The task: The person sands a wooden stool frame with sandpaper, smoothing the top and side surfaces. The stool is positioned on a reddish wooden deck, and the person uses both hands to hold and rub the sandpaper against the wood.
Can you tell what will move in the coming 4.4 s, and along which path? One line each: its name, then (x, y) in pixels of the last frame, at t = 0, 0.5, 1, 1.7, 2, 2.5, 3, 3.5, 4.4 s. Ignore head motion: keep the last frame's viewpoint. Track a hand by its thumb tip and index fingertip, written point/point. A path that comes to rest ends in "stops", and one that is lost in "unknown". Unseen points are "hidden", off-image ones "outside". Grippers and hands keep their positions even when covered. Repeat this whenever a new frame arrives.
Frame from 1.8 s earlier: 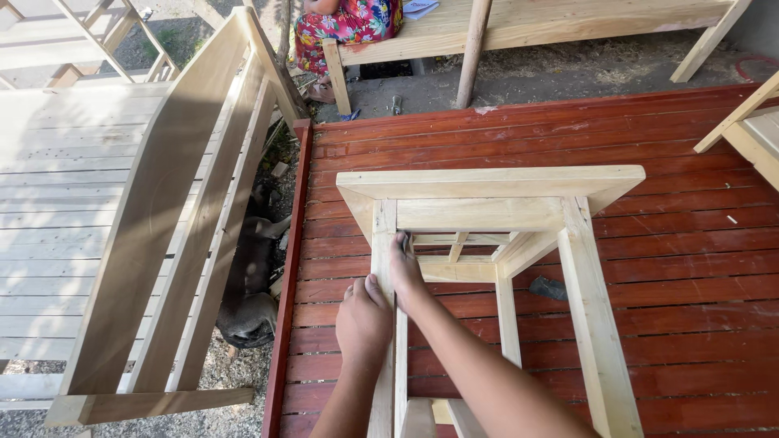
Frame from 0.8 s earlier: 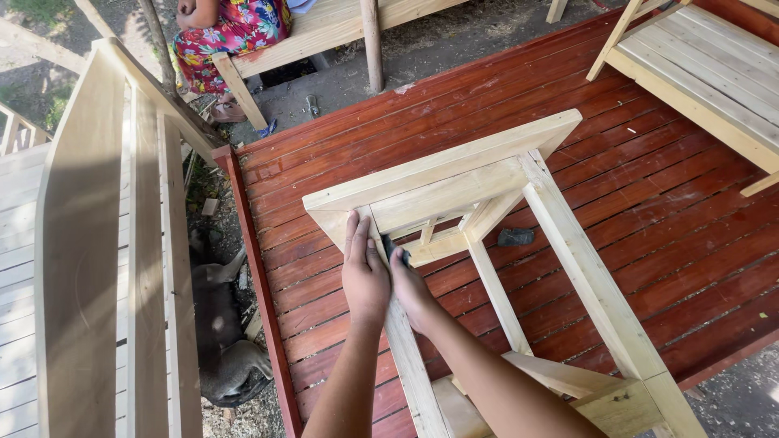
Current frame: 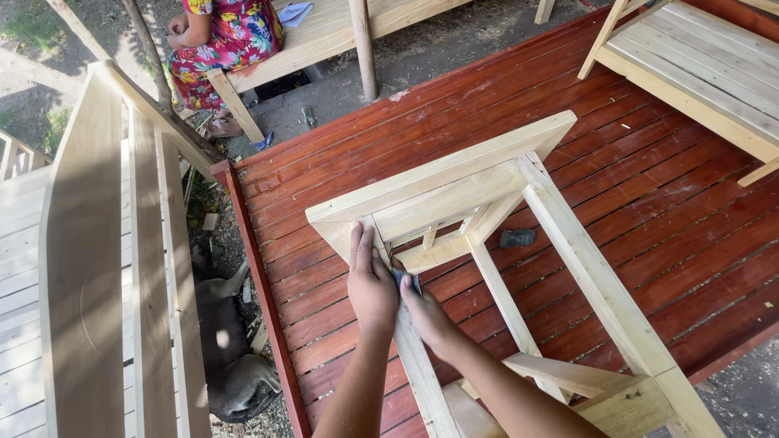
dark gray sandpaper sheet: (408, 281) (394, 264) (390, 264) (398, 282) (406, 303) (411, 311) (447, 306) (424, 270) (389, 262)
right hand: (402, 272)/(390, 273) (400, 274)/(388, 289) (399, 272)/(384, 285) (401, 281)/(384, 282) (399, 283)/(382, 276) (409, 284)/(388, 284) (464, 273)/(448, 278) (419, 265)/(431, 270) (389, 248)/(384, 259)

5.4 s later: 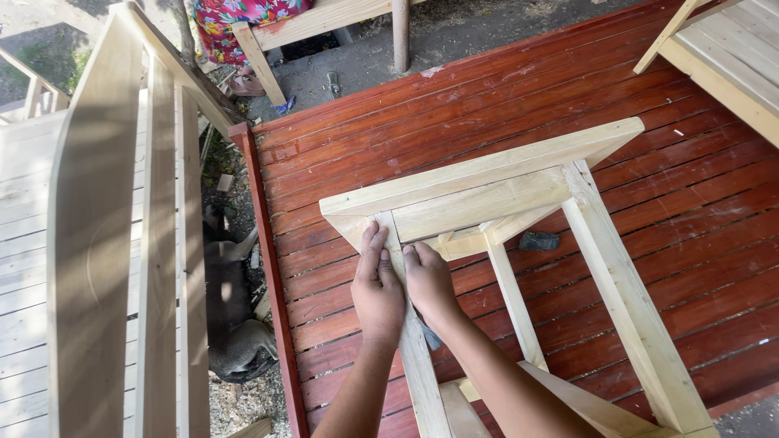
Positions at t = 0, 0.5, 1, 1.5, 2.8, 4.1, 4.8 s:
dark gray sandpaper sheet: (428, 333) (431, 335) (443, 378) (438, 353) (445, 398) (446, 387) (435, 387)
left hand: (382, 253)/(384, 229) (384, 256)/(386, 231) (383, 248)/(386, 225) (382, 242)/(385, 219) (379, 243)/(382, 221) (380, 238)/(384, 218) (380, 279)/(377, 267)
right hand: (408, 248)/(402, 258) (411, 246)/(403, 254) (421, 286)/(416, 301) (419, 277)/(414, 292) (417, 295)/(417, 308) (422, 302)/(422, 317) (414, 298)/(410, 305)

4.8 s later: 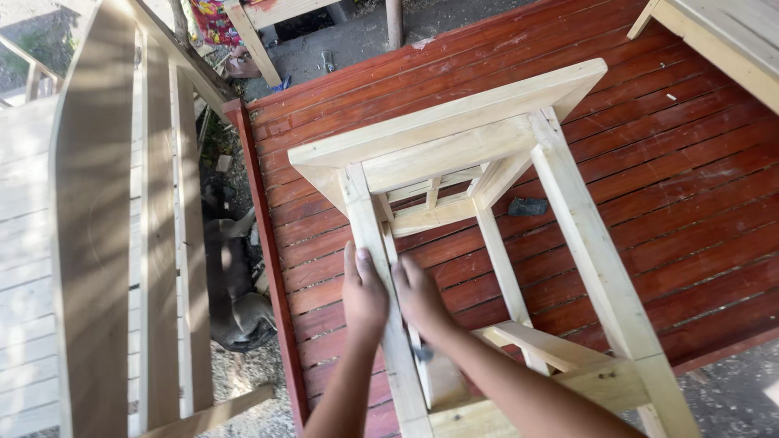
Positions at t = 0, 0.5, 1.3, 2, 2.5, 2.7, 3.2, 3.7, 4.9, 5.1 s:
dark gray sandpaper sheet: (420, 349) (417, 353) (411, 319) (421, 382) (419, 366) (418, 379) (415, 378) (414, 360) (419, 349) (418, 336)
left hand: (365, 245)/(364, 236) (351, 235)/(360, 241) (350, 232)/(360, 238) (347, 234)/(358, 244) (345, 235)/(355, 242) (345, 235)/(355, 243) (343, 234)/(352, 240) (343, 232)/(352, 240) (374, 293)/(364, 259) (373, 291)/(365, 259)
right hand: (400, 266)/(397, 273) (393, 268)/(391, 276) (393, 252)/(389, 264) (399, 304)/(401, 323) (397, 291)/(395, 306) (396, 295)/(392, 307) (393, 290)/(391, 302) (390, 283)/(387, 293) (393, 270)/(393, 281) (394, 267)/(394, 281)

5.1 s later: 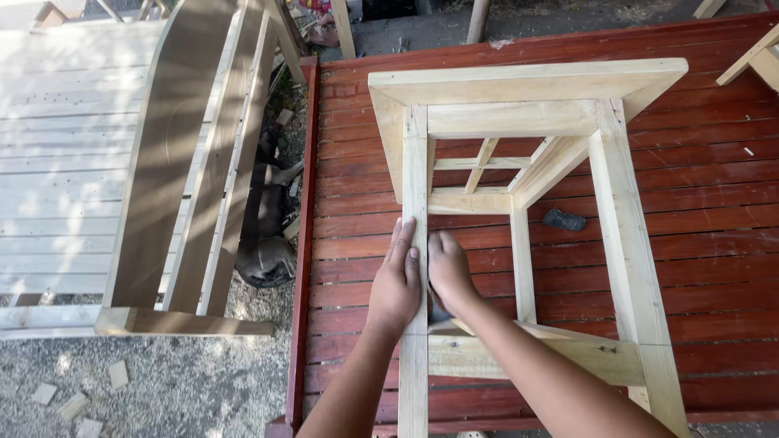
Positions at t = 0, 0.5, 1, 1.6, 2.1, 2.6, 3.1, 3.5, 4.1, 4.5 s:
dark gray sandpaper sheet: (437, 310) (436, 288) (432, 300) (428, 322) (425, 316) (432, 295) (431, 284) (430, 285) (425, 327) (426, 319)
left hand: (410, 250)/(410, 220) (410, 220)/(407, 190) (409, 225)/(406, 197) (405, 217)/(401, 188) (406, 214)/(400, 185) (408, 216)/(401, 188) (407, 220)/(401, 192) (406, 223)/(401, 195) (403, 227)/(398, 197) (406, 232)/(398, 202)
right hand: (431, 241)/(427, 254) (435, 233)/(424, 243) (431, 236)/(423, 252) (425, 257)/(418, 268) (426, 253)/(418, 265) (431, 244)/(420, 256) (433, 235)/(425, 248) (432, 230)/(424, 241) (426, 253)/(421, 267) (427, 241)/(426, 255)

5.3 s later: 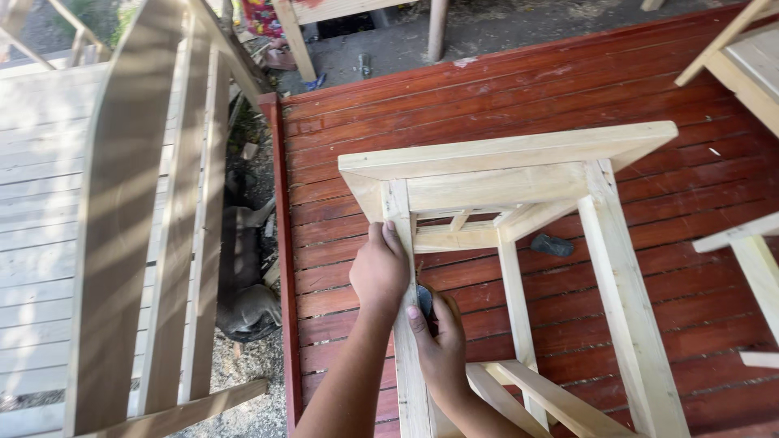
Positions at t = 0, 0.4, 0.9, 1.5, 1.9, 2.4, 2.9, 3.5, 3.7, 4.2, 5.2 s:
dark gray sandpaper sheet: (425, 302) (408, 260) (402, 243) (407, 270) (411, 249) (417, 238) (428, 253) (447, 297) (446, 299) (449, 302) (454, 257)
left hand: (388, 224)/(387, 236) (378, 227)/(380, 243) (372, 227)/(374, 242) (376, 225)/(377, 242) (384, 227)/(383, 245) (395, 230)/(393, 249) (403, 227)/(402, 243) (409, 231)/(409, 246) (411, 232)/(410, 248) (412, 232)/(411, 247) (407, 231)/(402, 242)
right hand: (415, 302)/(416, 289) (403, 267)/(397, 287) (400, 259)/(402, 289) (402, 258)/(405, 284) (406, 245)/(411, 273) (415, 236)/(418, 262) (414, 212)/(419, 236) (429, 218)/(428, 246) (438, 218)/(428, 250) (435, 219)/(430, 250) (462, 202)/(444, 215)

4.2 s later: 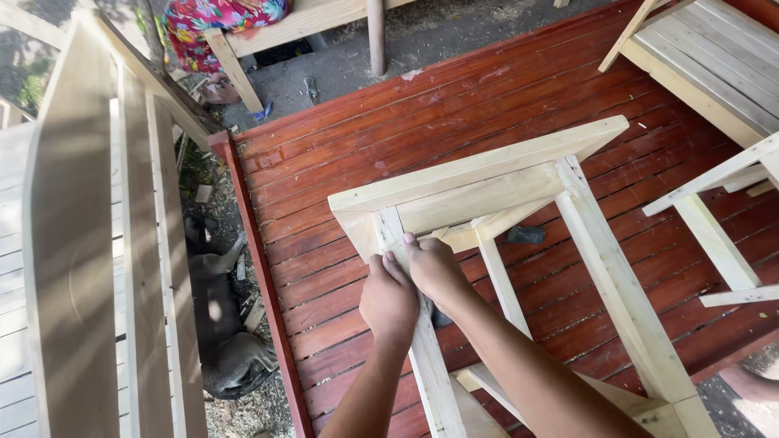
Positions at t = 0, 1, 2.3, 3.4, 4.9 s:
dark gray sandpaper sheet: (438, 314) (436, 270) (454, 290) (407, 283) (407, 281)
left hand: (390, 253)/(391, 268) (385, 254)/(381, 264) (446, 267)/(450, 273) (365, 257)/(367, 271) (366, 252)/(368, 268)
right hand: (409, 236)/(410, 266) (433, 217)/(418, 231) (472, 260)/(448, 256) (396, 285)/(397, 313) (391, 270)/(407, 303)

